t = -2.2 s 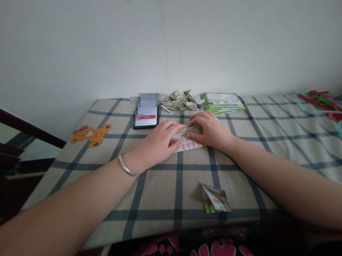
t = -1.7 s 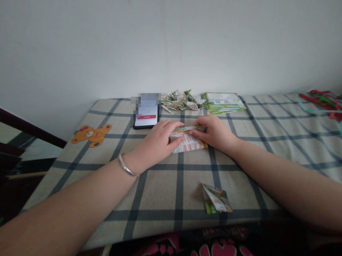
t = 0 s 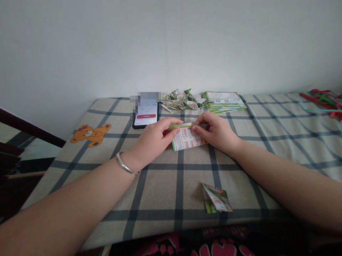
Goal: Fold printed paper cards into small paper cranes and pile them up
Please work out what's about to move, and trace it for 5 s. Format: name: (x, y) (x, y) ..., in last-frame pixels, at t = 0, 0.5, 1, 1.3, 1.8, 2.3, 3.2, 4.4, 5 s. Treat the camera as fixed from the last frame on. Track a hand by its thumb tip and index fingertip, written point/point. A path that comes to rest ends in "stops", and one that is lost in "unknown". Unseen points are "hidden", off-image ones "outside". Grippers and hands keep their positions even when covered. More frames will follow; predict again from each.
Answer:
left hand: (178, 131)/(182, 124) (180, 131)/(183, 124) (180, 129)/(183, 125) (175, 125)/(180, 120) (179, 129)/(182, 120) (177, 127)/(178, 120) (174, 125)/(176, 121) (174, 132)/(172, 133) (172, 137)/(179, 140)
right hand: (193, 128)/(197, 129) (194, 128)/(197, 127) (194, 126)/(195, 124) (192, 127)/(192, 121) (195, 123)/(192, 119) (195, 123)/(195, 121) (194, 123)/(201, 122) (195, 129)/(195, 130) (196, 129)/(195, 131)

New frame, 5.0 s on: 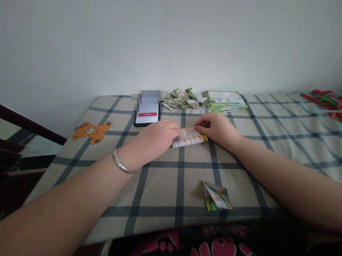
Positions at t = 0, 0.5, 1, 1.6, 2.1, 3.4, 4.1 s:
left hand: (174, 135)/(181, 139) (183, 140)/(183, 137) (185, 143)/(184, 138) (181, 143)/(183, 137) (181, 147)/(185, 149) (178, 150)/(180, 152) (176, 150)/(179, 154)
right hand: (197, 128)/(196, 129) (198, 128)/(199, 129) (196, 132)/(194, 133) (192, 148)/(188, 148) (192, 149)/(191, 150) (191, 151)/(190, 151) (201, 146)/(202, 155)

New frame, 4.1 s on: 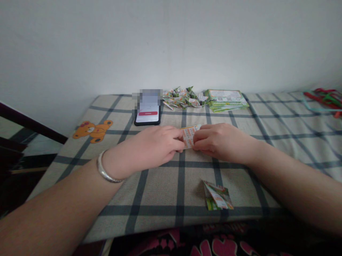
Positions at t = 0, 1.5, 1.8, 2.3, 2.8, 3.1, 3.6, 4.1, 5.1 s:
printed paper card with orange and white text: (189, 137) (190, 138) (190, 138) (189, 137) (187, 133) (189, 132) (189, 131) (189, 129) (188, 135)
left hand: (177, 149)/(180, 154) (168, 149)/(173, 157) (169, 146)/(172, 153) (183, 146)/(179, 145) (183, 139)/(180, 141) (184, 137)/(184, 141) (180, 135)/(181, 139) (176, 133)/(178, 135) (179, 136)/(180, 139)
right hand: (201, 145)/(203, 154) (216, 142)/(212, 150) (208, 146)/(209, 145) (199, 145)/(199, 143) (194, 141)/(193, 141) (194, 139)/(192, 139) (199, 137)/(196, 137) (204, 133)/(201, 133) (193, 139)/(193, 141)

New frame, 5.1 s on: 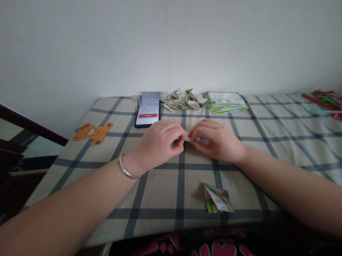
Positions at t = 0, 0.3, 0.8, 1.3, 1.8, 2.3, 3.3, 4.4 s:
left hand: (178, 138)/(180, 141) (175, 136)/(176, 138) (170, 134)/(169, 137) (176, 139)/(177, 138) (177, 148)/(182, 149) (178, 149)/(187, 148) (175, 140)/(182, 135) (177, 141)/(183, 140)
right hand: (193, 142)/(193, 144) (198, 143)/(199, 145) (202, 145)/(199, 148) (200, 147)/(200, 147) (203, 150)/(201, 148) (210, 149)/(199, 154) (200, 137)/(198, 135) (190, 135)/(190, 134)

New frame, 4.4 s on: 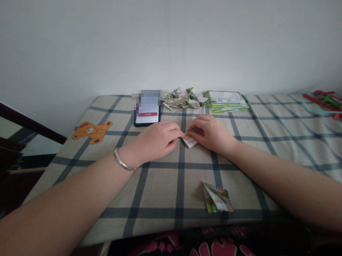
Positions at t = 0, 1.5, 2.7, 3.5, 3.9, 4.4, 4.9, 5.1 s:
printed paper card with orange and white text: (190, 140) (191, 144) (189, 133) stops
left hand: (177, 139)/(183, 139) (183, 142)/(184, 138) (184, 134)/(183, 123) (181, 130)/(180, 127) (181, 128)/(180, 126) (179, 125)/(178, 123) (180, 127)/(179, 128) (179, 127)/(179, 128)
right hand: (190, 133)/(190, 133) (193, 134)/(192, 134) (196, 129)/(199, 131) (193, 131)/(192, 129) (192, 130)/(192, 130) (192, 130)/(192, 123) stops

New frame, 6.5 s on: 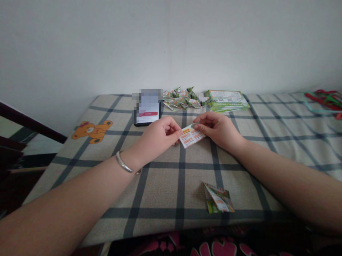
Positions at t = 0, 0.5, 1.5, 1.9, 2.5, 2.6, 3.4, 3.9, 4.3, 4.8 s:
printed paper card with orange and white text: (191, 135) (189, 139) (189, 139) (189, 139) (185, 140) (186, 140) (184, 140) (185, 140) (187, 140) (189, 140)
left hand: (182, 132)/(179, 133) (179, 135)/(178, 136) (181, 136)/(182, 139) (173, 143)/(185, 142) (169, 154)/(180, 150) (169, 155)/(181, 151) (169, 153)/(175, 156) (170, 152)/(176, 154) (169, 152)/(178, 154) (170, 151)/(179, 153)
right hand: (193, 128)/(194, 125) (195, 131)/(193, 133) (194, 130)/(195, 132) (195, 128)/(194, 130) (189, 149)/(181, 147) (189, 150)/(180, 148) (189, 152)/(181, 151) (191, 151)/(184, 151) (198, 146)/(191, 149) (208, 143)/(202, 146)

